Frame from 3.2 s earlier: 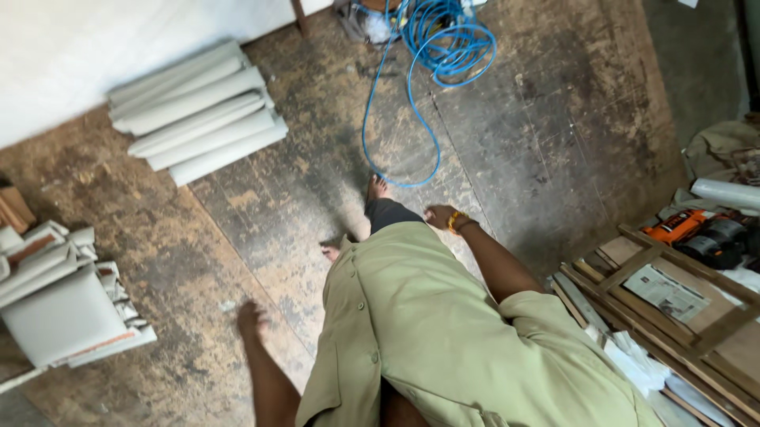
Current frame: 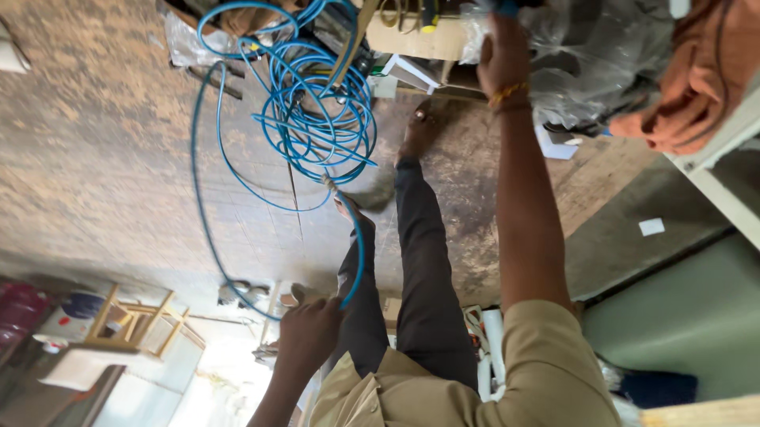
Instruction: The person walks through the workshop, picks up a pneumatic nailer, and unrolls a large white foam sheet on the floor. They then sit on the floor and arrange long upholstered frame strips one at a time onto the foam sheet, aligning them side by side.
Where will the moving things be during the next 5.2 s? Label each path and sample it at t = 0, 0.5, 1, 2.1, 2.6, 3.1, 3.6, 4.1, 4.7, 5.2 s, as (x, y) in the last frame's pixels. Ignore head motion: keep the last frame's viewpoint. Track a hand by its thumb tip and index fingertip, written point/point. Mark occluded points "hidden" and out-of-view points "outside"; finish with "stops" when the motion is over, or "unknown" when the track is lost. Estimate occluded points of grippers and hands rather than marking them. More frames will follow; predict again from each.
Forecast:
blue pneumatic nailer: (506, 6) outside outside (298, 290) (303, 369) (284, 340) (266, 314) (214, 285) (193, 287) (181, 256)
blue coiled air hose: (311, 125) (326, 127) (324, 115) (297, 221) (320, 164) (315, 163) (281, 274) (246, 397) (247, 421) outside
left hand: (345, 312)/(335, 309) (345, 335)/(343, 334) (366, 291)/(362, 271) (314, 306)/(322, 298) (323, 369)/(332, 357) (299, 329)/(298, 325) (275, 313)/(277, 311) (212, 360)/(209, 352) (203, 404)/(188, 401) (188, 348)/(183, 337)

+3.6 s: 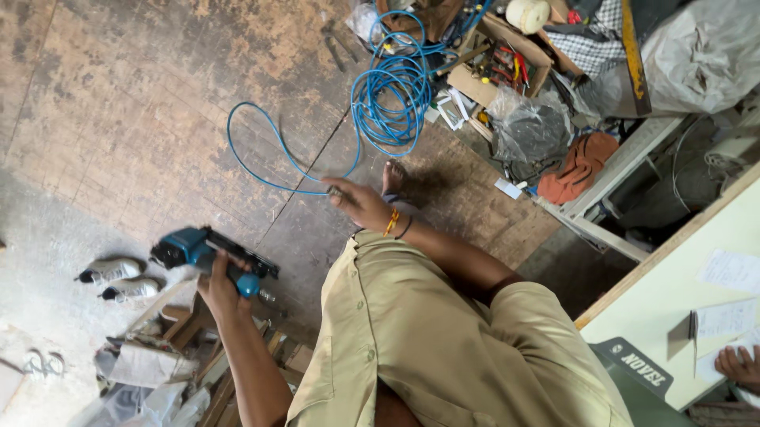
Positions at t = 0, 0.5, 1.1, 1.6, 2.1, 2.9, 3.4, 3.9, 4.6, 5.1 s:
blue pneumatic nailer: (204, 253) (213, 167) (215, 143) (205, 127) (336, 134) outside stops
blue coiled air hose: (387, 107) (369, 124) (373, 131) (370, 142) (343, 131) (385, 107) (387, 104) (403, 102) (391, 95) (391, 95)
left hand: (222, 251)/(222, 253) (242, 171)/(236, 170) (261, 162)/(243, 156) (240, 140)/(234, 135) (328, 138)/(351, 137) (381, 195)/(371, 197) (561, 143)/(556, 113) (372, 232)/(366, 230) (353, 268)/(352, 267) (288, 239)/(290, 238)
right hand: (332, 202)/(325, 184) (344, 227)/(343, 229) (344, 201)/(336, 208) (327, 176)/(320, 205) (403, 129)/(376, 136) unknown

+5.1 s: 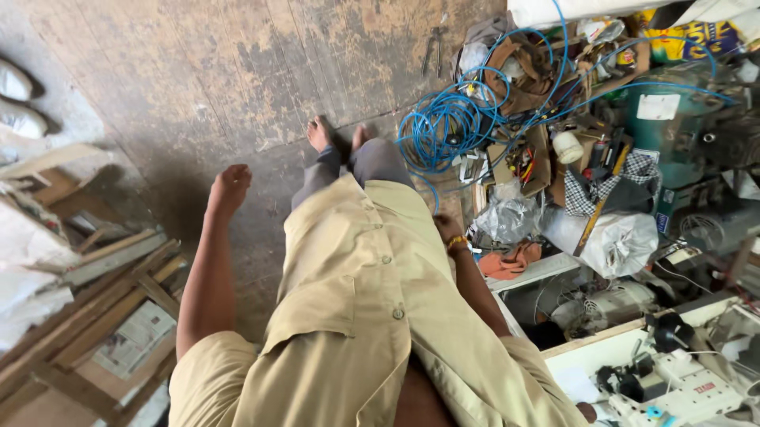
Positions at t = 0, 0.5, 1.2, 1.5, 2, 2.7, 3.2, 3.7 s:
left hand: (249, 171)/(248, 169) (272, 238)/(274, 249) (297, 66)/(294, 64) (296, 77)/(298, 90) (270, 59)/(275, 69) outside outside outside
right hand: (426, 213)/(425, 210) (490, 149)/(492, 145) (429, 94)/(434, 97) outside outside outside outside outside

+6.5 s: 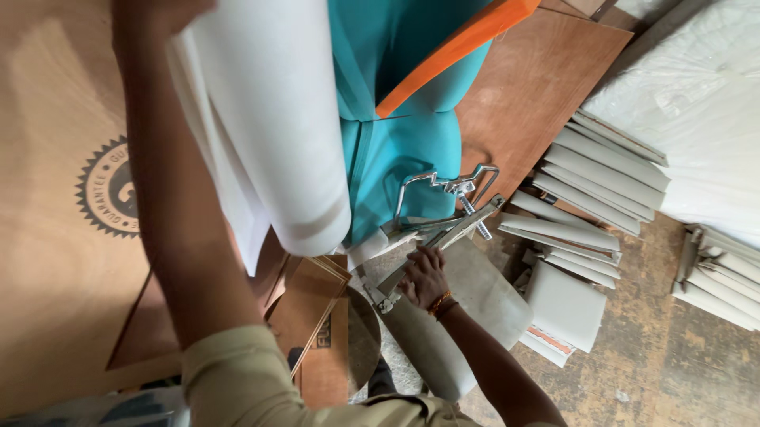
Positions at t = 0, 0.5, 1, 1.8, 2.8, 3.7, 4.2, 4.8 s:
large white foam sheet: hidden (285, 112) (417, 170) (490, 363) (422, 364) (416, 352) stops
cream tie string: hidden (238, 54) (399, 236) (524, 376) (491, 407) (482, 425) (542, 426) (485, 426)
right hand: (401, 280)/(405, 270) (355, 196)/(378, 160) (524, 177)/(500, 139) (477, 388)/(465, 375) (478, 414)/(481, 420) outside (534, 426)/outside (460, 416)/(463, 426)

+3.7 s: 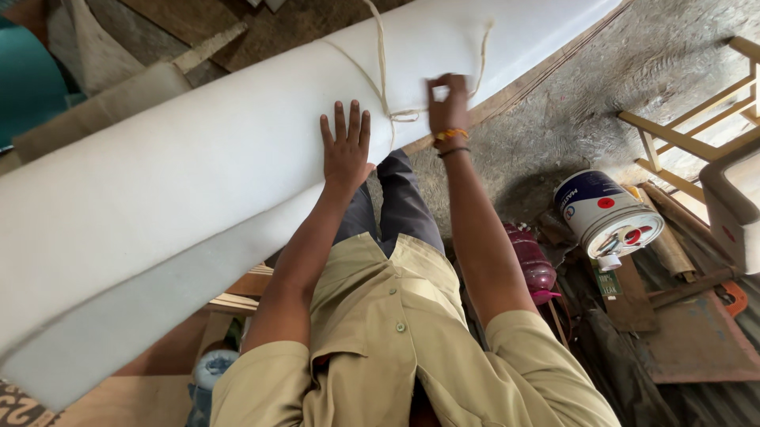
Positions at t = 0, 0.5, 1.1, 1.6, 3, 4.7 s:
large white foam sheet: (291, 142) (288, 149) (283, 148) (268, 160) (286, 55) outside
cream tie string: (392, 101) (389, 75) (395, 98) (511, 151) (449, 211) hidden
left hand: (374, 167)/(367, 104) (374, 155)/(369, 93) (371, 150)/(358, 81) (358, 154)/(353, 87) outside outside
right hand: (426, 76)/(436, 81) (396, 69)/(404, 82) (378, 114)/(392, 111) (606, 223)/(592, 240) (363, 138)/(371, 127) (701, 15)/outside

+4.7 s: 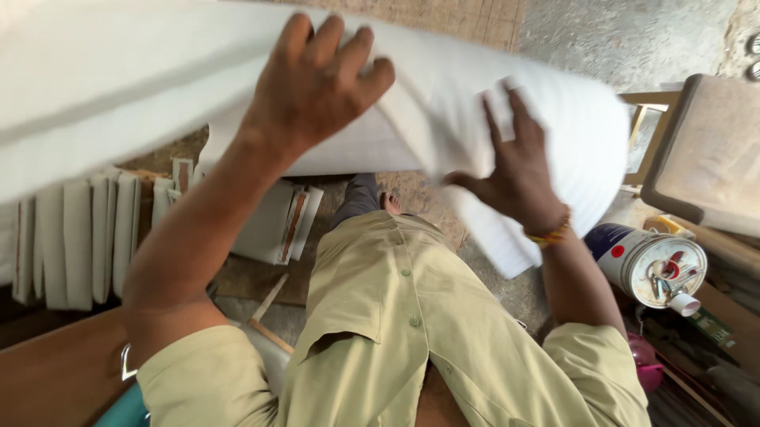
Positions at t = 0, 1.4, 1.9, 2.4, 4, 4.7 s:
large white foam sheet: (398, 107) outside outside outside outside outside
left hand: (363, 63)/(355, 71) (298, 106)/(306, 107) (253, 114)/(266, 105) (273, 91)/(285, 73) outside outside

